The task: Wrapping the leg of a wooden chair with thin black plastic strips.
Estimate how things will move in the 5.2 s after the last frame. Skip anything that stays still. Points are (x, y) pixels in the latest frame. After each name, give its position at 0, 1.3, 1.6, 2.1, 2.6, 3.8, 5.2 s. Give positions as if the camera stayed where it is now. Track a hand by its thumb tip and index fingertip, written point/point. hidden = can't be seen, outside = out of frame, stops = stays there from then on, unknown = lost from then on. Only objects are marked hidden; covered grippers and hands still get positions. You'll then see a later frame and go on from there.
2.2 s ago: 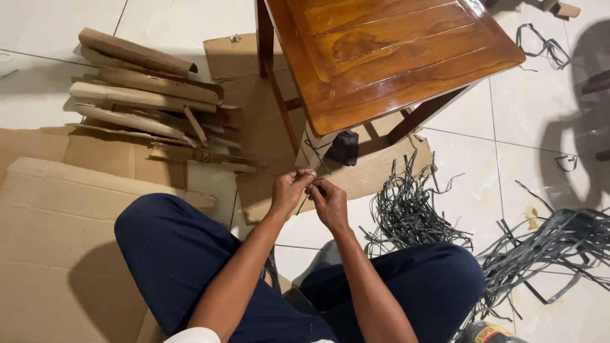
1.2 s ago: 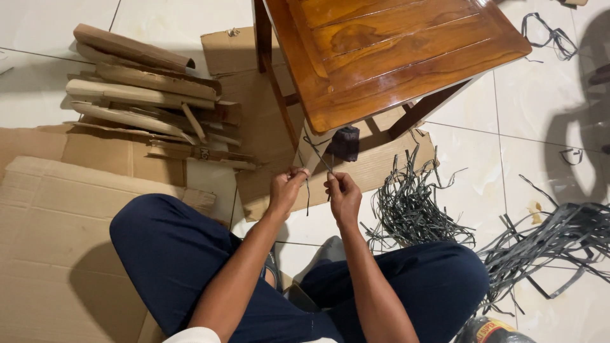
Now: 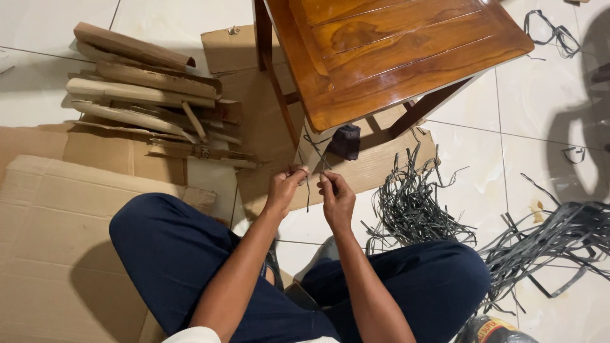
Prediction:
thin black plastic strip: (309, 173) (312, 173) (310, 173) (307, 170) (306, 166) (307, 164) (306, 155)
left hand: (309, 169)/(306, 171) (312, 175)/(311, 172) (307, 181)/(306, 177) (297, 184)/(297, 183) (291, 164)/(297, 165) (299, 170)/(292, 168) (284, 162)/(283, 160)
right hand: (323, 178)/(320, 174) (314, 183)/(314, 180) (315, 180)/(315, 178) (312, 174)/(308, 172) (307, 169)/(308, 170) (315, 169)/(316, 163) (322, 163)/(322, 162)

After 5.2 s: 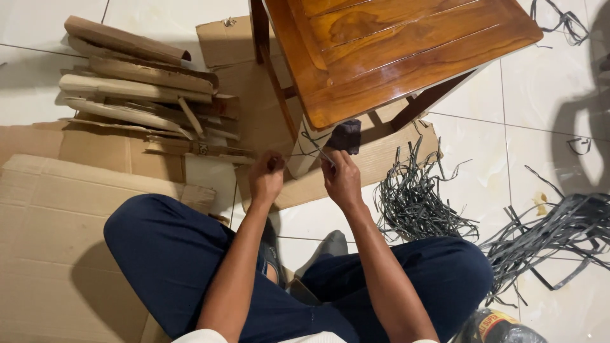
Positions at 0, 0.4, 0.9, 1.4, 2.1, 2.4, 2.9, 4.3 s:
left hand: (285, 160)/(283, 158) (287, 156)/(286, 153) (287, 150)/(285, 150) (300, 165)/(304, 170) (301, 164)/(304, 158) (306, 164)/(307, 159) (302, 163)/(306, 159) (307, 162)/(302, 169)
right hand: (324, 162)/(324, 161) (331, 161)/(332, 158) (325, 165)/(324, 163) (312, 170)/(307, 160) (306, 163)/(307, 162) (308, 163)/(309, 162) (311, 162)/(313, 159) (308, 166)/(306, 161)

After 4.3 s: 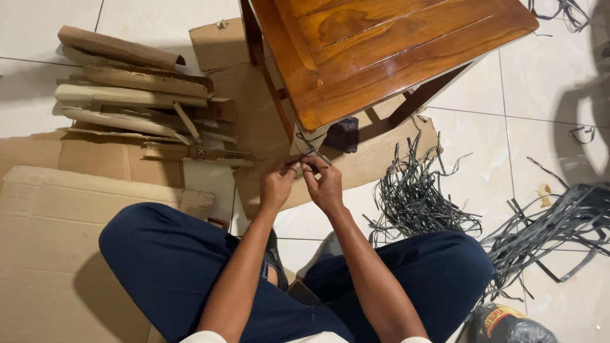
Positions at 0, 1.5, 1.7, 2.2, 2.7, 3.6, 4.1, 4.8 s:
thin black plastic strip: (306, 155) (308, 154) (309, 153) (309, 153) (311, 153) (316, 148) stops
left hand: (303, 163)/(299, 170) (297, 158)/(293, 155) (302, 163)/(296, 161) (291, 156)/(290, 155) (289, 152)/(289, 153) (314, 159)/(299, 146) (320, 150)/(301, 143) (313, 149)/(297, 142)
right hand: (303, 166)/(302, 162) (317, 163)/(318, 158) (317, 163)/(318, 158) (320, 161)/(323, 156) (329, 160)/(332, 159) (354, 157)/(356, 154) (351, 161)/(352, 158) (351, 162)/(351, 159)

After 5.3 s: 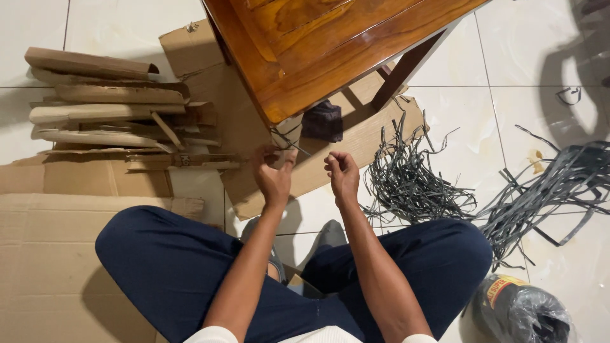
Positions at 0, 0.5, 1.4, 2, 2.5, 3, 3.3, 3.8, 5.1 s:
thin black plastic strip: hidden hidden hidden (384, 152) (348, 177) (324, 180) (318, 169) (293, 138) (289, 157)
left hand: (300, 153)/(275, 149) (321, 187)/(314, 188) (338, 216)/(334, 213) (342, 191)/(342, 187) (348, 178)/(347, 180) (312, 174)/(309, 180) (277, 171)/(274, 174) (262, 139)/(259, 127) (280, 171)/(277, 170)
right hand: (329, 157)/(330, 154) (336, 169)/(339, 166) (379, 184)/(386, 176) (390, 151)/(386, 150) (355, 181)/(355, 182) (326, 183)/(328, 186) (330, 168)/(333, 171) (317, 130)/(317, 131) (305, 166)/(306, 168)

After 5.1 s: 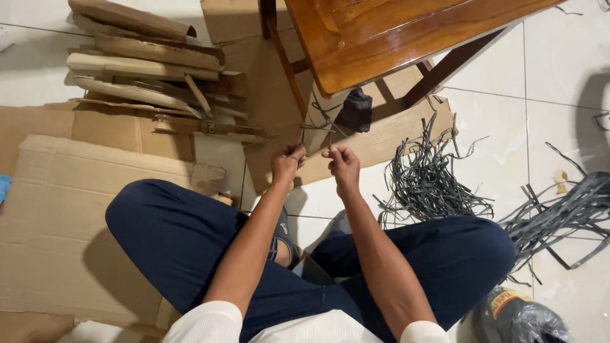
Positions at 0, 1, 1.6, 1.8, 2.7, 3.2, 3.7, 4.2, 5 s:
thin black plastic strip: (316, 136) (311, 154) (314, 157) (314, 156) (315, 152) (313, 151) (311, 154) stops
left hand: (304, 149)/(301, 148) (313, 155)/(312, 157) (311, 160)/(309, 160) (314, 161)/(312, 160) (315, 164)/(314, 160) (306, 166)/(310, 157) (306, 164)/(305, 161) (300, 173)/(303, 170) (293, 167)/(291, 166)
right hand: (333, 147)/(332, 149) (313, 161)/(311, 161) (320, 160)/(317, 161) (320, 160)/(317, 161) (327, 153)/(329, 151) (317, 152)/(317, 154) (314, 157)/(311, 152) (315, 157)/(311, 151) (311, 161)/(311, 160)

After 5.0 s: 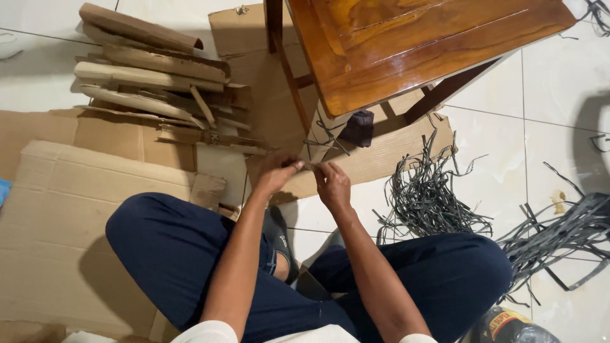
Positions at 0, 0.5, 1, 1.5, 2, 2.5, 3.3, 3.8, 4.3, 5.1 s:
left hand: (296, 175)/(294, 174) (305, 166)/(306, 154) (312, 160)/(311, 157) (310, 171)/(305, 168) (300, 164)/(296, 160) (297, 156)/(295, 156) (305, 161)/(300, 166) (299, 156)/(296, 156) (296, 153)/(293, 155) (311, 167)/(300, 173)
right hand: (315, 170)/(314, 169) (316, 168)/(315, 167) (319, 166)/(316, 162) (317, 171)/(314, 167) (328, 165)/(325, 162) (338, 159)/(339, 161) (319, 166)/(320, 162) (328, 162)/(327, 160) (324, 161)/(324, 159) (314, 170)/(309, 160)

